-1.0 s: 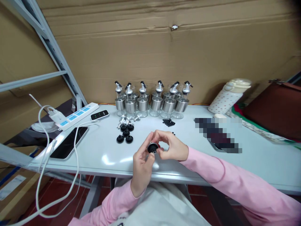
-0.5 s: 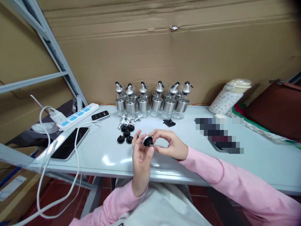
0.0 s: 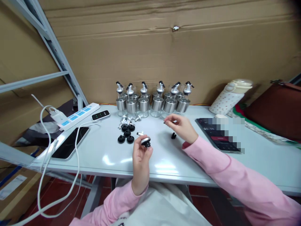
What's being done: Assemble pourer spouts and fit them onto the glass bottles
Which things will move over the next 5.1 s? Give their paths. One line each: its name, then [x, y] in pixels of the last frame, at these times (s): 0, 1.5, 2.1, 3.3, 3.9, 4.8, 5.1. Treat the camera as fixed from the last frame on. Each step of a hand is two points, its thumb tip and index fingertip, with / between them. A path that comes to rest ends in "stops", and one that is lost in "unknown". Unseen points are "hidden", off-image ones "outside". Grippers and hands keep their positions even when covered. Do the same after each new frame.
silver pourer spout with black stopper: [145, 141] [150, 143] [151, 143] [154, 145] stops
black spout lever: [166, 122] [156, 138] [156, 139] [158, 140] stops
left hand: [149, 146]/[144, 137] [153, 143]/[151, 137] [150, 141]/[152, 140] [150, 142]/[156, 143] [151, 144]/[159, 145] stops
right hand: [166, 123]/[165, 124] [154, 134]/[155, 134] [159, 145]/[152, 137] [161, 145]/[156, 136] stops

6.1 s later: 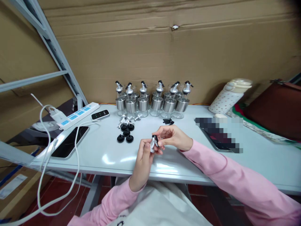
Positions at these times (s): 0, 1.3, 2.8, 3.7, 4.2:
silver pourer spout with black stopper: [152, 145] [153, 145] [151, 146] [136, 109] [133, 110]
left hand: [148, 141]/[154, 143] [149, 144]/[154, 145] [147, 143]/[145, 138] [136, 141]/[137, 136] [136, 142]/[138, 136]
right hand: [159, 145]/[154, 137] [159, 146]/[154, 138] [153, 155]/[154, 144] [132, 98]/[134, 104] [128, 105]/[130, 108]

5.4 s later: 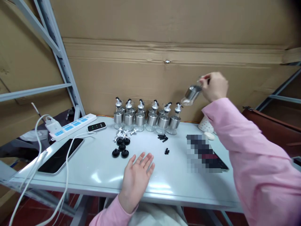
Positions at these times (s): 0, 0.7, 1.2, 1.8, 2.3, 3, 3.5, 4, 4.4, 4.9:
silver pourer spout with black stopper: [207, 82] [172, 129] [169, 133] [165, 128] [159, 130] [158, 130] [156, 134] [155, 136] [151, 136] [155, 138]
glass bottle with steel sleeve: [191, 95] [152, 149] [148, 155] [147, 160] [148, 161] [149, 161] [148, 161] stops
right hand: [195, 87]/[196, 86] [159, 126]/[160, 129] [154, 135]/[156, 139] [165, 99]/[169, 123] [153, 104]/[155, 120] [140, 101]/[143, 110] [131, 113]/[141, 124] [132, 114]/[140, 124] [128, 117]/[135, 127] [130, 118]/[141, 129]

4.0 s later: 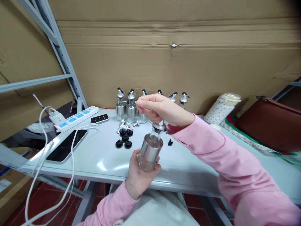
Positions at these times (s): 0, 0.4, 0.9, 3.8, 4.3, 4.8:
silver pourer spout with black stopper: [159, 126] [156, 126] [160, 128] [181, 94] stops
glass bottle with steel sleeve: [150, 151] [148, 150] [149, 152] [177, 105] stops
right hand: [135, 103]/[143, 113] [131, 106]/[138, 116] [132, 106]/[144, 118] [178, 106]/[179, 100] [171, 108]/[181, 95] [178, 103]/[188, 92]

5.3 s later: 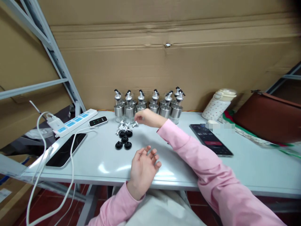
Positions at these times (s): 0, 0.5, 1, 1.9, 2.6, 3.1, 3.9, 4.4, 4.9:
silver spout body: [135, 124] [138, 125] [139, 133] [147, 145] [146, 145] [149, 146] [150, 141] [135, 130] [132, 133]
small black spout tip: hidden hidden hidden [170, 141] [164, 141] [154, 140] [153, 135] stops
right hand: [139, 121]/[135, 122] [140, 128]/[136, 126] [140, 135]/[144, 133] [170, 138]/[169, 138] [164, 143]/[163, 141] [156, 142]/[155, 139] [154, 135]/[149, 136] [135, 122]/[135, 126] [131, 126]/[131, 128]

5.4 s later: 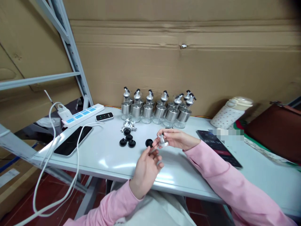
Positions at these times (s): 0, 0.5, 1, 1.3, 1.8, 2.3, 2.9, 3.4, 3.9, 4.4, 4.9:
silver spout body: [163, 141] [162, 139] [155, 142] [156, 141] [154, 144] [152, 143] [151, 145] stops
small black spout tip: [163, 134] [163, 132] [162, 139] [164, 139] [163, 145] [160, 143] [159, 148] [158, 148] [157, 148] [161, 148] hidden
round black stopper: [149, 143] [156, 148] [150, 146] [151, 145] [149, 146] [146, 145] [145, 145] [145, 145] [145, 145] [146, 146] [144, 143]
left hand: [151, 145]/[154, 147] [157, 150]/[154, 146] [148, 145]/[155, 141] [148, 145]/[155, 140] [146, 145]/[152, 143] [143, 143]/[151, 143] [142, 142]/[148, 143] [142, 142]/[147, 143] [142, 142]/[148, 143] [146, 144]/[148, 144] [144, 143]/[141, 145]
right hand: [164, 135]/[160, 137] [165, 133]/[160, 135] [163, 142]/[156, 139] [164, 142]/[156, 138] [164, 148]/[157, 142] [161, 149]/[154, 142] [158, 150]/[154, 145] [158, 149]/[152, 145] [159, 149]/[153, 146] [163, 149]/[158, 148] [154, 151]/[150, 145]

